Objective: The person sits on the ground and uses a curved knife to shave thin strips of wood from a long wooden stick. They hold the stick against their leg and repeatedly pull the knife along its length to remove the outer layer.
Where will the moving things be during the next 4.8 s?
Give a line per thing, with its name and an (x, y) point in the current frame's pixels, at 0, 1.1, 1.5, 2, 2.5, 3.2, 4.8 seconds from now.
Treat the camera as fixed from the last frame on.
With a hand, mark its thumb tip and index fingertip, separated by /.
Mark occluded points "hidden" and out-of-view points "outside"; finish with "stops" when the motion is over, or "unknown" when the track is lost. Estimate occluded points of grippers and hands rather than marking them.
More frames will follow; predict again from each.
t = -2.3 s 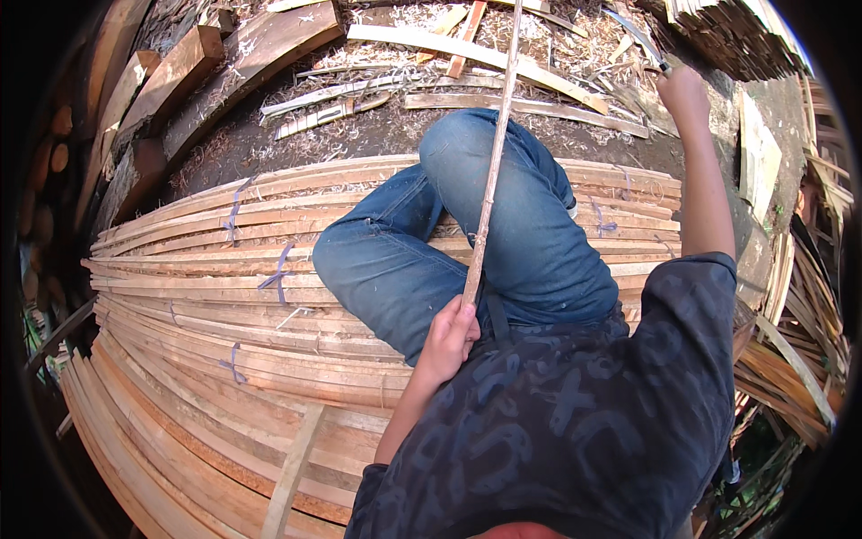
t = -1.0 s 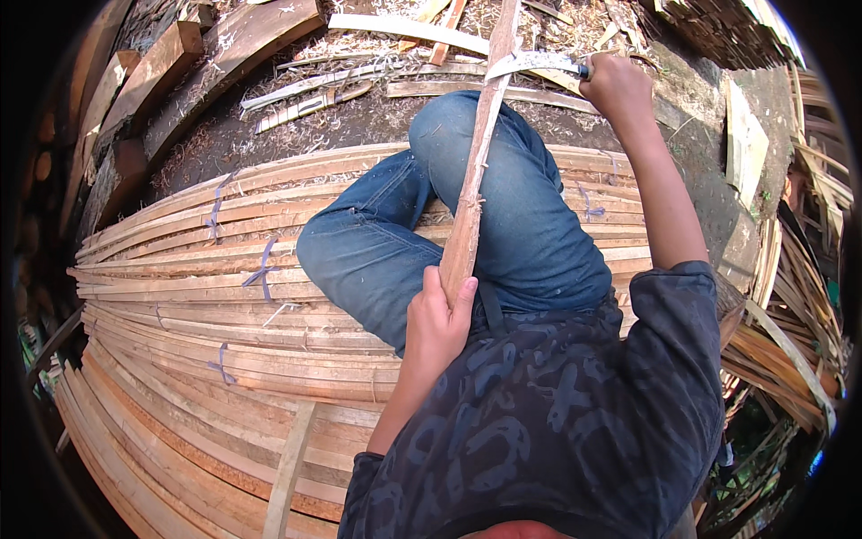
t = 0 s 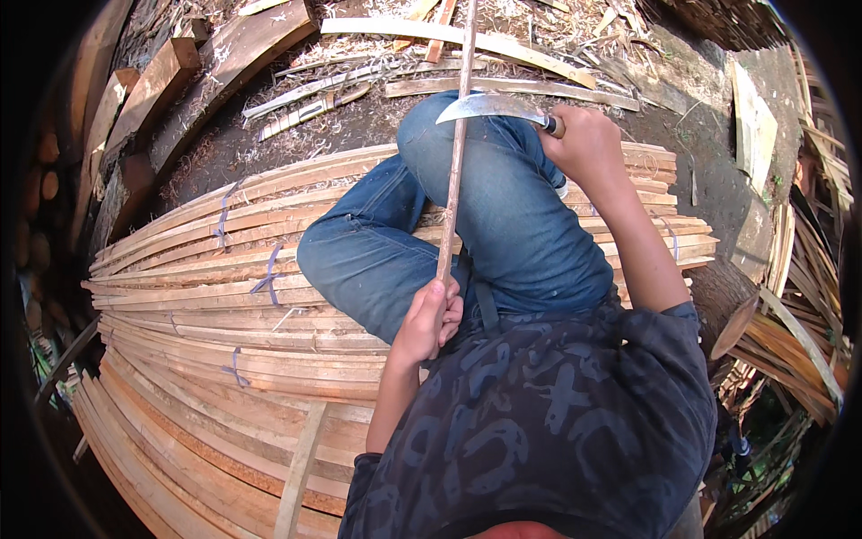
long wooden stick: (458, 148) (464, 145) (462, 145) (483, 143) (480, 141) (456, 139) (458, 149)
curved knife: (504, 105) (485, 51) (457, 81) (477, 108) (499, 63) (509, 80) (505, 80)
left hand: (437, 276)/(451, 298) (431, 262)/(460, 296) (430, 270)/(462, 306) (430, 277)/(462, 313) (428, 275)/(460, 309) (445, 288)/(443, 300) (453, 276)/(424, 285)
right hand: (546, 120)/(557, 122) (531, 59)/(539, 55) (520, 76)/(530, 74) (532, 111)/(539, 110) (537, 88)/(547, 86) (531, 109)/(539, 110) (552, 100)/(560, 98)

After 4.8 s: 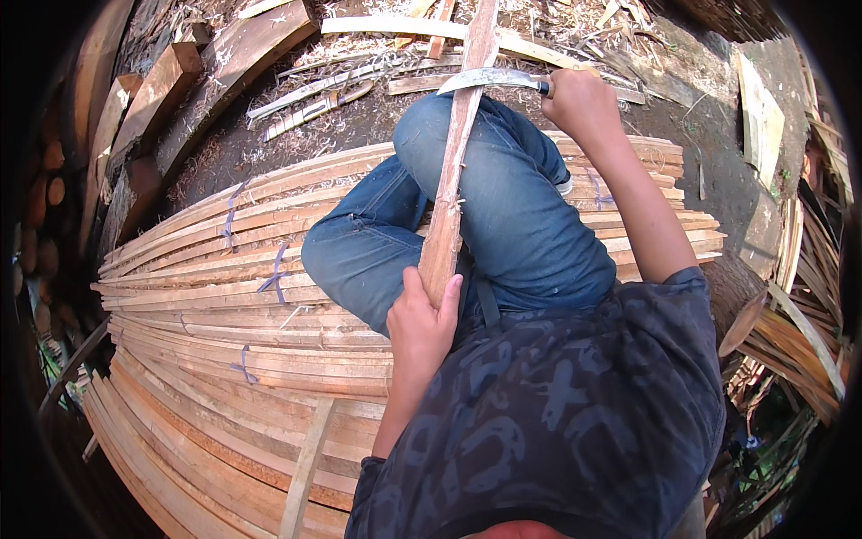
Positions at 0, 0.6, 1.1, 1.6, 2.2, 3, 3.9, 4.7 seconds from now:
long wooden stick: (455, 148) (463, 136) (451, 148) (451, 141) (456, 141) (457, 133) (472, 126) (468, 122)
curved knife: (502, 77) (554, 64) (474, 95) (453, 138) (488, 46) (524, 57) (567, 82) (500, 13)
left hand: (453, 275)/(424, 285) (456, 280)/(434, 285) (444, 288)/(451, 309) (439, 282)/(455, 305) (437, 282)/(454, 306) (429, 279)/(455, 308) (432, 279)/(459, 311) (435, 270)/(460, 301)
right hand: (550, 97)/(558, 94) (593, 90)/(603, 96) (528, 89)/(535, 83) (510, 114)/(518, 109) (527, 60)/(535, 55) (543, 88)/(552, 93) (581, 108)/(588, 115) (534, 37)/(540, 36)

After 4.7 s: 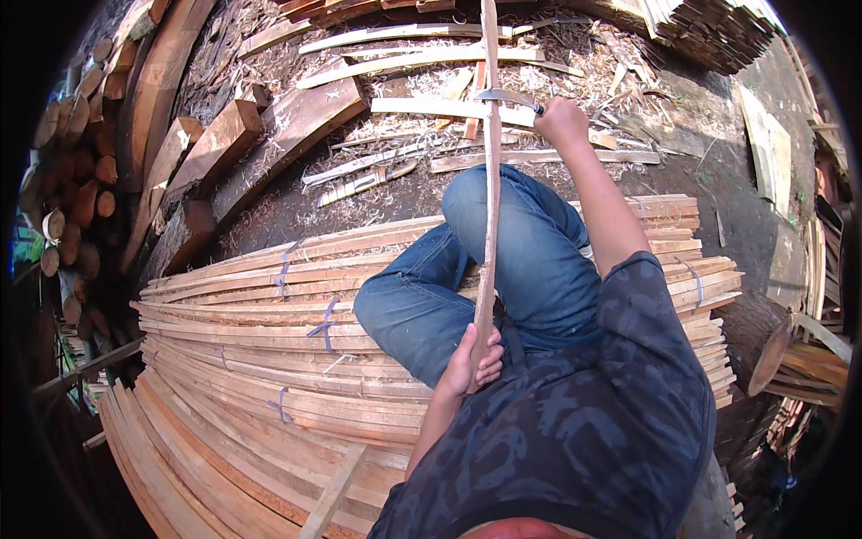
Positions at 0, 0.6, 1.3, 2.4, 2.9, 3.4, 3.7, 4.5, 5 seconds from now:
long wooden stick: (493, 195) (511, 195) (500, 188) (488, 193) (484, 189) (489, 191) (487, 184) (487, 195) (489, 194)
curved knife: (515, 98) (527, 177) (605, 128) (501, 179) (525, 143) (552, 94) (555, 121) (508, 171) (559, 111)
left hand: (469, 318)/(490, 346) (491, 332)/(464, 340) (489, 334)/(467, 343) (487, 319)/(466, 332) (489, 318)/(469, 330) (489, 321)/(468, 333) (488, 318)/(470, 330) (499, 318)/(473, 326) (497, 319)/(469, 327)
right hand: (544, 117)/(549, 115) (566, 192)/(573, 189) (618, 156)/(624, 161) (544, 183)/(550, 180) (555, 177)/(565, 176) (576, 131)/(582, 131) (558, 152)/(576, 163) (544, 188)/(555, 189) (578, 133)/(585, 134)

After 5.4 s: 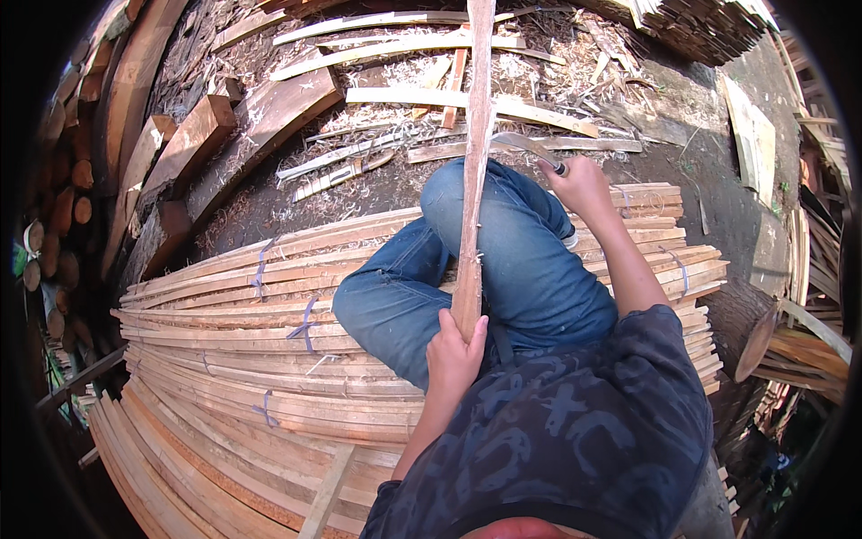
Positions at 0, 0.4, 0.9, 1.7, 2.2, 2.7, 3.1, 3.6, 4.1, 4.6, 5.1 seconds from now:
long wooden stick: (474, 181) (472, 182) (468, 173) (467, 167) (473, 172) (477, 177) (470, 187) (471, 186) (507, 186) (519, 184) (497, 180)
curved knife: (531, 146) (502, 155) (501, 117) (484, 142) (513, 110) (507, 157) (494, 153) (487, 109) (545, 127) (561, 144) (518, 165)
left hand: (484, 317)/(455, 322) (480, 318)/(461, 323) (480, 304)/(460, 314) (484, 307)/(462, 315) (488, 308)/(468, 319) (489, 313)/(469, 318) (455, 312)/(472, 334) (466, 313)/(482, 330) (472, 322)/(487, 341) (488, 328)/(493, 338) (484, 320)/(487, 334)
right hand: (545, 164)/(568, 182) (535, 169)/(545, 168) (532, 130)/(538, 127) (518, 166)/(529, 163) (547, 123)/(557, 125) (539, 179)/(548, 180) (525, 179)/(534, 181) (527, 120)/(535, 118) (551, 152)/(563, 165) (545, 182)/(558, 201) (554, 175)/(561, 172)

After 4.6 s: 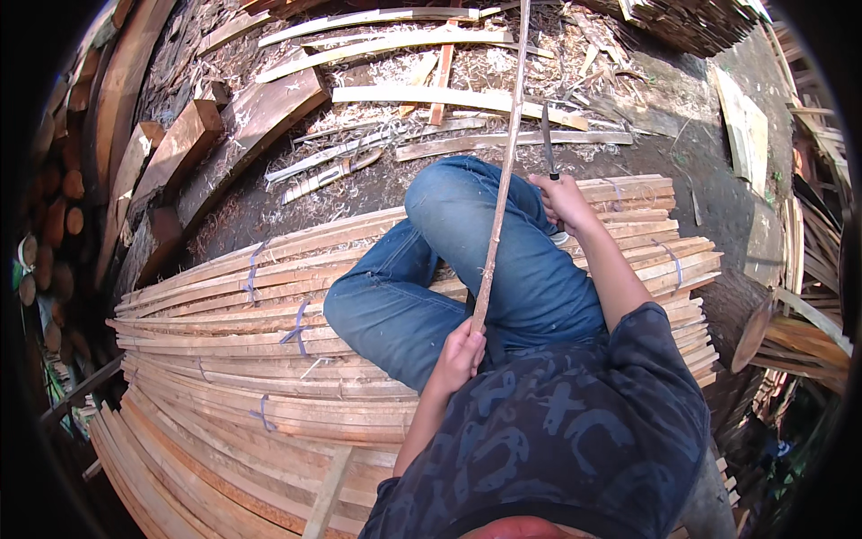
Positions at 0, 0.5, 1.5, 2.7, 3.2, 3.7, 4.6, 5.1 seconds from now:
long wooden stick: (505, 182) (482, 179) (469, 168) (477, 176) (477, 176) (469, 181) (465, 181) (450, 193)
curved knife: (547, 140) (503, 163) (489, 163) (514, 160) (565, 95) (505, 148) (548, 61) (509, 160)
left hand: (478, 329)/(484, 339) (474, 322)/(478, 335) (466, 319)/(471, 329) (472, 317)/(450, 327) (467, 321)/(441, 330) (476, 317)/(449, 329) (474, 315)/(447, 325) (439, 323)/(458, 344)
right hand: (532, 179)/(545, 198) (540, 171)/(547, 169) (533, 168)/(542, 162) (544, 173)/(556, 176) (585, 128)/(596, 135) (542, 161)/(554, 154) (576, 112)/(586, 111) (521, 179)/(532, 185)

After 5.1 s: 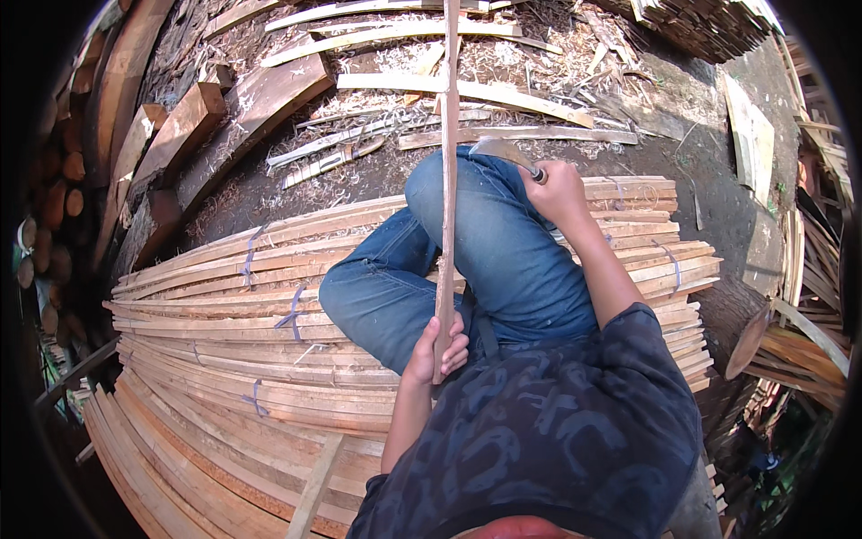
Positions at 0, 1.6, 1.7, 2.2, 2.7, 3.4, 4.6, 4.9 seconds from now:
long wooden stick: (450, 182) (470, 178) (464, 175) (462, 170) (458, 175) (467, 184) (469, 175) (473, 172)
curved knife: (512, 152) (493, 77) (486, 77) (528, 118) (478, 148) (554, 139) (475, 173) (484, 165)
left hand: (434, 313)/(452, 336) (441, 308)/(467, 336) (441, 309)/(466, 337) (435, 322)/(443, 329) (442, 321)/(448, 338) (446, 332)/(454, 350) (445, 322)/(451, 342) (449, 321)/(454, 343)
right hand: (523, 171)/(534, 178) (527, 95)/(532, 92) (519, 103)/(526, 101) (508, 145)/(520, 161) (515, 160)/(520, 157) (554, 160)/(561, 169) (511, 179)/(517, 183) (527, 170)/(533, 162)

